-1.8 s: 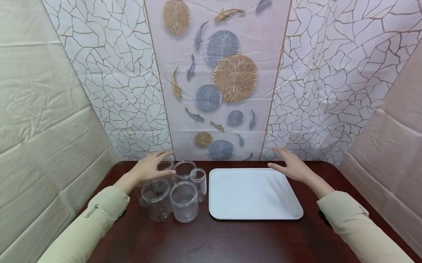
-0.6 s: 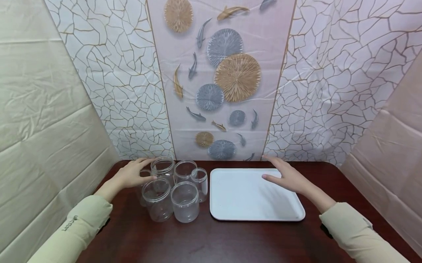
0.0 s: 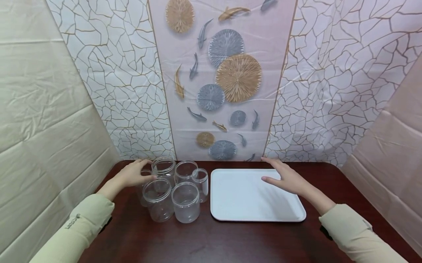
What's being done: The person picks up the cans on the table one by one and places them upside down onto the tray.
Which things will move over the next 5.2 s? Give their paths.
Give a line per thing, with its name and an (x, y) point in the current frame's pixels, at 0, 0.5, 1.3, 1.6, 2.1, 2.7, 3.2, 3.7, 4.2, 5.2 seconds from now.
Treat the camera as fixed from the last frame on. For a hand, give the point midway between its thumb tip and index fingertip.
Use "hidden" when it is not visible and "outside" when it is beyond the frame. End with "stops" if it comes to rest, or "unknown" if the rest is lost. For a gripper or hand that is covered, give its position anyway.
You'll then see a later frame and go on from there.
tall clear plastic can: (145, 190) (146, 189) (143, 185) (140, 181) (135, 174) (142, 165) (153, 160) (170, 152) (183, 150) (204, 147)
left hand: (160, 169) (158, 173) (154, 172) (151, 169) (146, 162) (153, 152) (161, 146) (173, 142) (181, 142) (192, 143)
right hand: (265, 167) (265, 168) (265, 172) (265, 172) (266, 172) (265, 173) (265, 172) (263, 171) (263, 168) (256, 152)

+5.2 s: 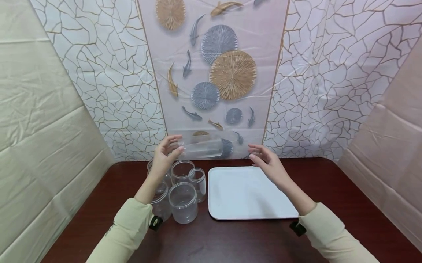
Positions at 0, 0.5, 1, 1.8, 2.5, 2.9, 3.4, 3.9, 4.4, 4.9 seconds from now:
tall clear plastic can: (200, 147) (214, 149) (221, 153) (228, 154) (230, 154) (232, 154) (237, 154) (244, 155) (248, 160) (254, 159)
left hand: (187, 142) (199, 144) (206, 148) (212, 149) (210, 151) (207, 155) (204, 160) (199, 169) (199, 177) (212, 185)
right hand: (253, 150) (251, 147) (248, 147) (250, 148) (252, 146) (253, 146) (258, 145) (260, 145) (259, 149) (263, 148)

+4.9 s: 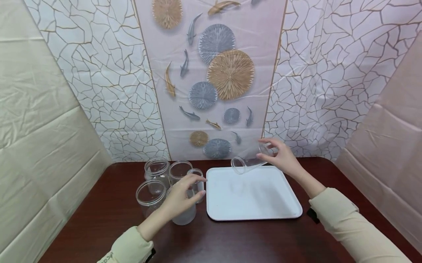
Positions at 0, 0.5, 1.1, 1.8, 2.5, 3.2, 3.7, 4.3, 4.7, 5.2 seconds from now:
tall clear plastic can: (253, 159) (256, 157) (260, 157) (268, 158) (270, 163) (275, 165) stops
slim clear plastic can: (196, 186) (196, 186) (190, 180) (187, 180) stops
wide frosted plastic can: (183, 206) (183, 206) (174, 197) stops
large clear plastic can: (153, 200) (153, 200) (147, 201) stops
left hand: (210, 186) (227, 188) (221, 188) (218, 199) (217, 201) unknown
right hand: (261, 148) (264, 147) (269, 147) (276, 148) (277, 151) (279, 153) (279, 154) (275, 154) stops

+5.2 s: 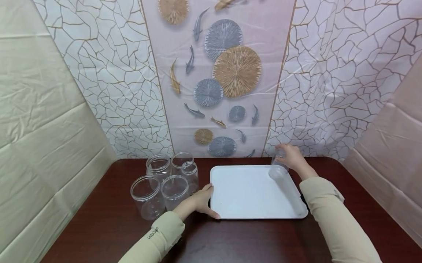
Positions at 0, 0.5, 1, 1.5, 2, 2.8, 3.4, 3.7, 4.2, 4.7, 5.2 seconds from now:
right hand: (279, 153) (280, 152) (278, 149) (267, 143) (264, 144) (259, 167) (255, 177) (253, 179) (251, 182) stops

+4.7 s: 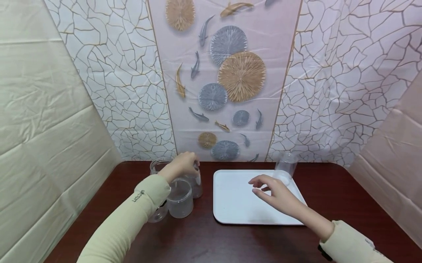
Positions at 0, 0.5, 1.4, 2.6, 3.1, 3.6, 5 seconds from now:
slim clear plastic can: (194, 182) (197, 179) (204, 167) (221, 162) (229, 161) (233, 166) (237, 168)
left hand: (202, 171) (202, 168) (205, 158) (208, 157) (213, 158) (217, 162) (219, 165)
right hand: (254, 186) (254, 187) (256, 179) (259, 155) (261, 152) (254, 157) (253, 162)

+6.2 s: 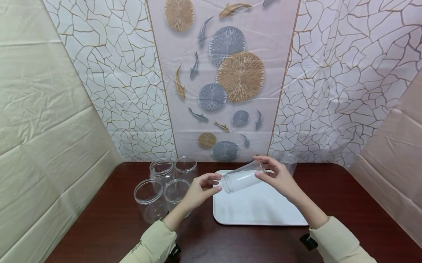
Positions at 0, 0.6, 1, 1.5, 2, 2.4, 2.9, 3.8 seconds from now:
slim clear plastic can: (243, 178) (249, 177) (255, 177) (263, 176) (268, 177) (271, 176) (276, 176) (288, 188)
left hand: (225, 181) (226, 186) (225, 191) (224, 197) (224, 202) (224, 203) stops
right hand: (259, 165) (263, 165) (266, 166) (270, 164) (272, 165) (275, 164) (278, 164) (287, 174)

